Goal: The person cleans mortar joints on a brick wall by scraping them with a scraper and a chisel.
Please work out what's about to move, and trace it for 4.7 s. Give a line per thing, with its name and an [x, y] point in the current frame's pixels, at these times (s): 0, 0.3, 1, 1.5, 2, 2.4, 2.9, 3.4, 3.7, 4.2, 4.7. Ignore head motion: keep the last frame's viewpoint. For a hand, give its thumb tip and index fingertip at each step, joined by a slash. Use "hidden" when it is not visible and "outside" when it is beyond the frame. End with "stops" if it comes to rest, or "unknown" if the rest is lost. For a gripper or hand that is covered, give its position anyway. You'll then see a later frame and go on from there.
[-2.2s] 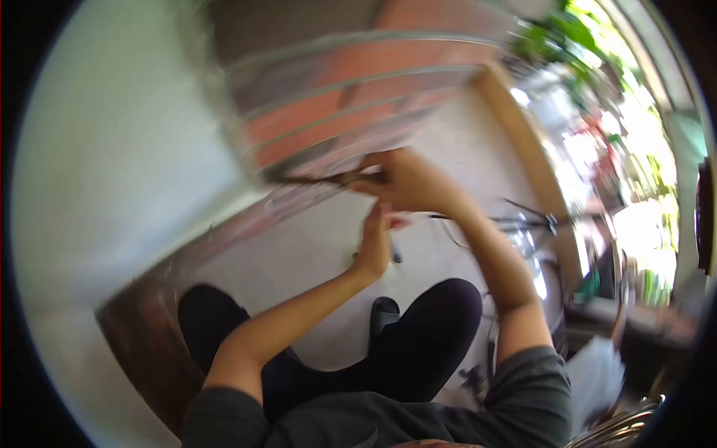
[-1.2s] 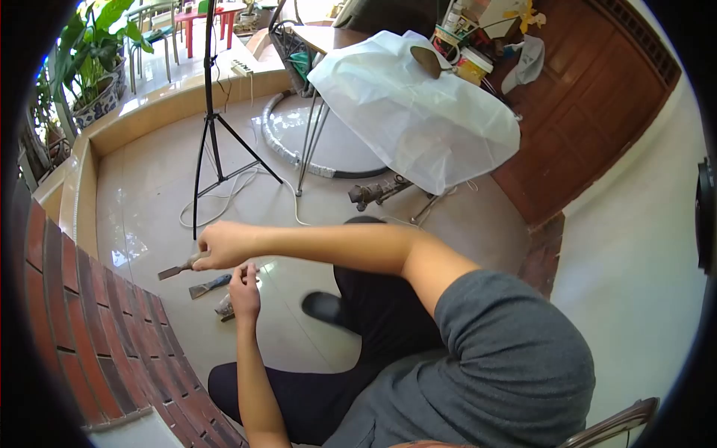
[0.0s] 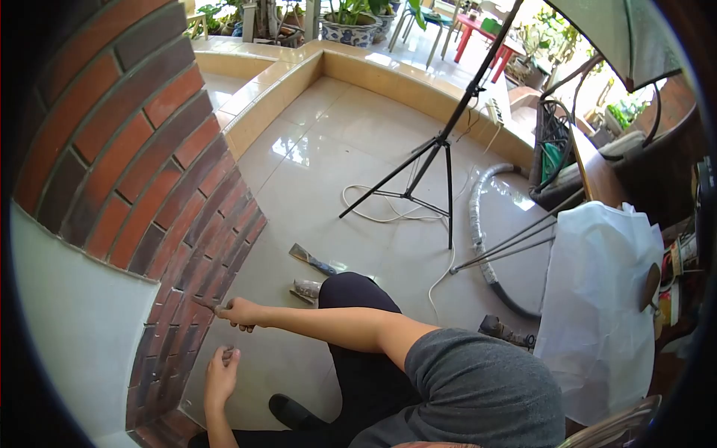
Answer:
wooden-handled chisel: [220, 310] [215, 304] [227, 296] [227, 296] [232, 295] [223, 293] [211, 290] [206, 294] [200, 296] [202, 296] [202, 291]
left hand: [237, 352]/[231, 348] [218, 326]/[224, 326] [233, 296]/[242, 299] [233, 296]/[242, 301] [237, 293]/[249, 303] [224, 289]/[232, 287] [215, 291]/[227, 293] [211, 295]/[223, 295] [206, 296]/[216, 304] [196, 291]/[215, 293] [197, 290]/[217, 297]
right hand: [215, 312]/[227, 321] [213, 310]/[223, 318] [230, 304]/[241, 311] [233, 307]/[241, 319] [239, 311]/[246, 313] [224, 303]/[231, 298] [218, 304]/[226, 301] [212, 304]/[220, 303] [206, 304]/[206, 314] [201, 300]/[203, 310] [204, 288]/[205, 311]

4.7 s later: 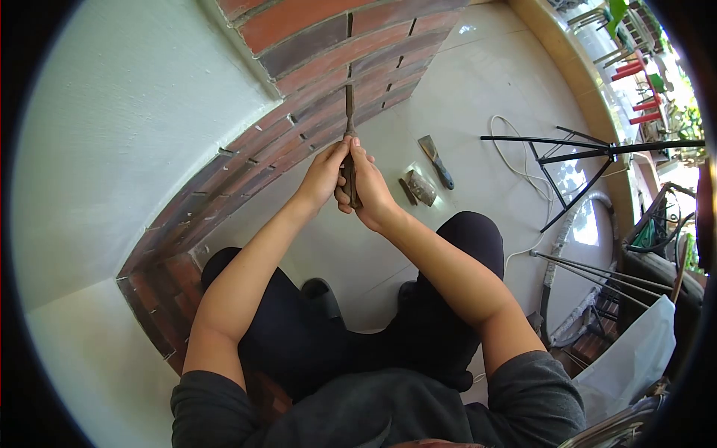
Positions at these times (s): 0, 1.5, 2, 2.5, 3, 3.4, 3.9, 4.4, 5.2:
wooden-handled chisel: [351, 139] [364, 126] [345, 127] [366, 132] [369, 164] [366, 162] [346, 166] [329, 167] [333, 164]
left hand: [347, 136]/[363, 155] [362, 125]/[371, 156] [330, 124]/[347, 146] [368, 133]/[375, 146] [368, 160]/[374, 177] [374, 166]/[375, 179] [356, 171]/[348, 187] [338, 168]/[329, 177] [343, 165]/[337, 178]
right hand: [358, 138]/[340, 167] [370, 127]/[358, 158] [362, 136]/[327, 152] [374, 137]/[347, 158] [371, 167]/[358, 182] [362, 172]/[354, 182] [348, 172]/[331, 186] [333, 178]/[326, 181] [331, 174]/[319, 180]

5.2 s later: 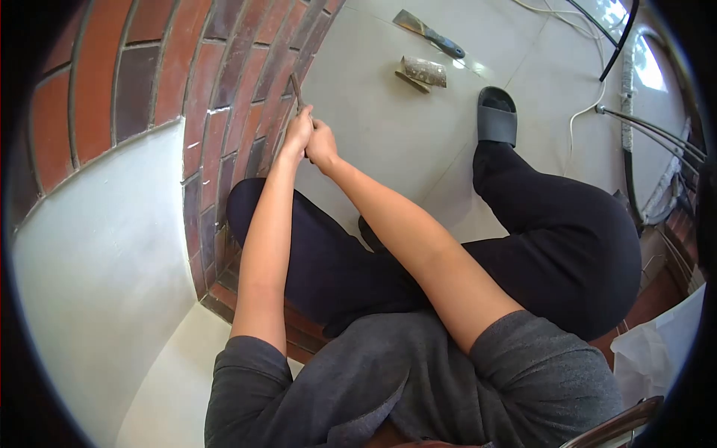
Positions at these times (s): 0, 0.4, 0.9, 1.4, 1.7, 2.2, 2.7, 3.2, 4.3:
wooden-handled chisel: [303, 105] [300, 107] [300, 105] [298, 110] [300, 101] [304, 94] [300, 103] [300, 99] [303, 90]
right hand: [304, 117]/[304, 126] [302, 120]/[303, 128] [300, 117]/[300, 126] [300, 123]/[295, 136] [303, 114]/[297, 126] [307, 107]/[300, 119] [302, 118]/[298, 131] [301, 111]/[294, 125] [306, 103]/[304, 114]

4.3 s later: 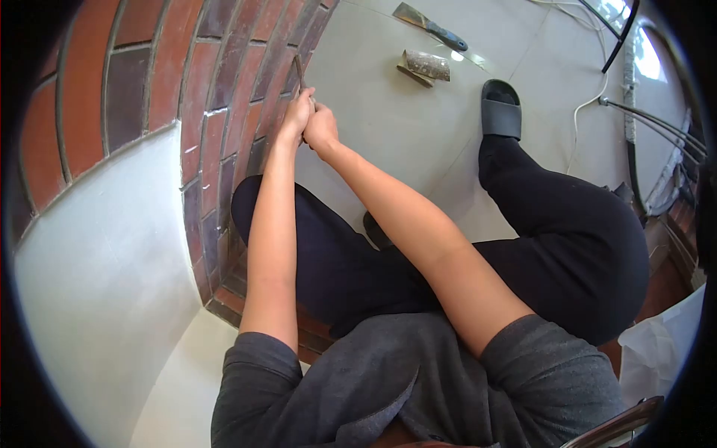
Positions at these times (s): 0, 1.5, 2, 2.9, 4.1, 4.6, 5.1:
wooden-handled chisel: [303, 87] [302, 106] [301, 101] [311, 87] [305, 72] [302, 73] [299, 71]
left hand: [311, 89]/[319, 101] [309, 103]/[313, 117] [308, 100]/[310, 111] [321, 86]/[325, 101] [306, 72]/[322, 82] [312, 67]/[327, 72] [307, 65]/[321, 69]
right hand: [306, 101]/[305, 113] [314, 108]/[300, 134] [313, 105]/[298, 129] [321, 89]/[313, 109] [309, 79]/[307, 95] [316, 70]/[318, 86] [311, 65]/[321, 72]

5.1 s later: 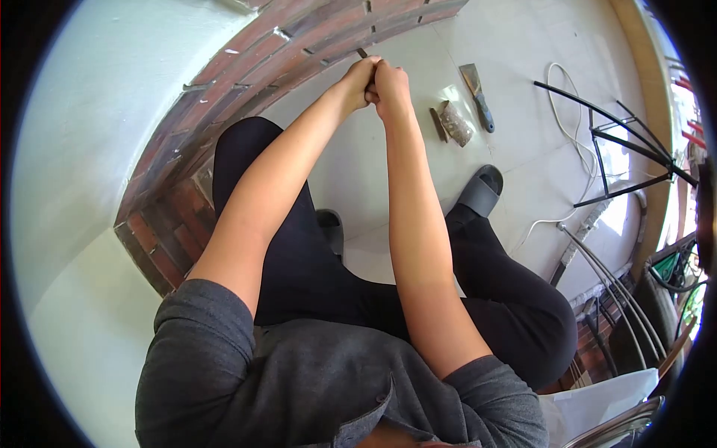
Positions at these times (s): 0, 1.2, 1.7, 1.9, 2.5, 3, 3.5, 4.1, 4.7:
wooden-handled chisel: [365, 57] [370, 109] [376, 97] [370, 95] [360, 111] [361, 126] [354, 132] stops
sanding block with worn sandpaper: [453, 123] [453, 123] [453, 123] [453, 123] [452, 123] [443, 107] [404, 95] [382, 73] [366, 52]
left hand: [377, 58]/[387, 71] [381, 104]/[380, 113] [379, 104]/[369, 110] [374, 104]/[370, 110] [352, 121]/[343, 107] [351, 139]/[346, 125] [241, 105]/[243, 86] [243, 87]/[260, 62] [249, 77]/[263, 54]
right hand: [382, 62]/[379, 71] [402, 95]/[396, 115] [382, 113]/[375, 121] [379, 106]/[362, 111] [421, 108]/[433, 109] [437, 115]/[447, 115] [392, 101]/[400, 103] [373, 73]/[378, 74] [364, 50]/[368, 54]

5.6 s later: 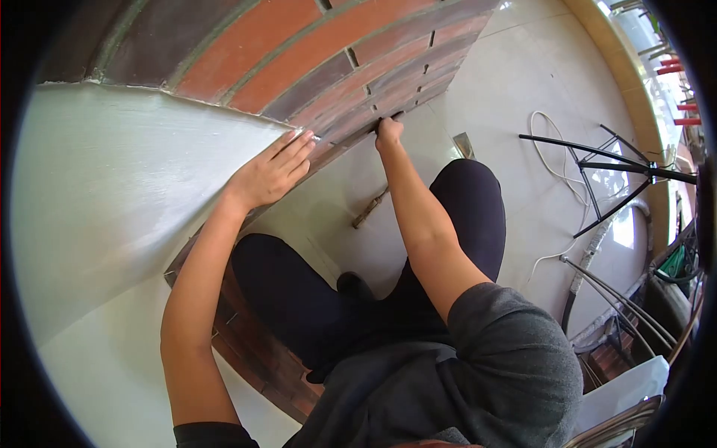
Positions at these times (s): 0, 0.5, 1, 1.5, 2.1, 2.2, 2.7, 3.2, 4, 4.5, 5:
sanding block with worn sandpaper: [387, 121] [387, 120] [389, 117] [389, 118] [361, 136] [354, 140] [344, 141] [386, 110] [366, 122] [389, 111] [375, 100]
right hand: [382, 117]/[381, 115] [385, 118]/[381, 112] [383, 121]/[384, 112] [389, 118]/[387, 111] [359, 136]/[355, 133] [351, 138]/[347, 135] [340, 142]/[342, 134] [383, 116]/[396, 109] [362, 130]/[374, 120] [383, 120]/[397, 108] [362, 121]/[390, 98]

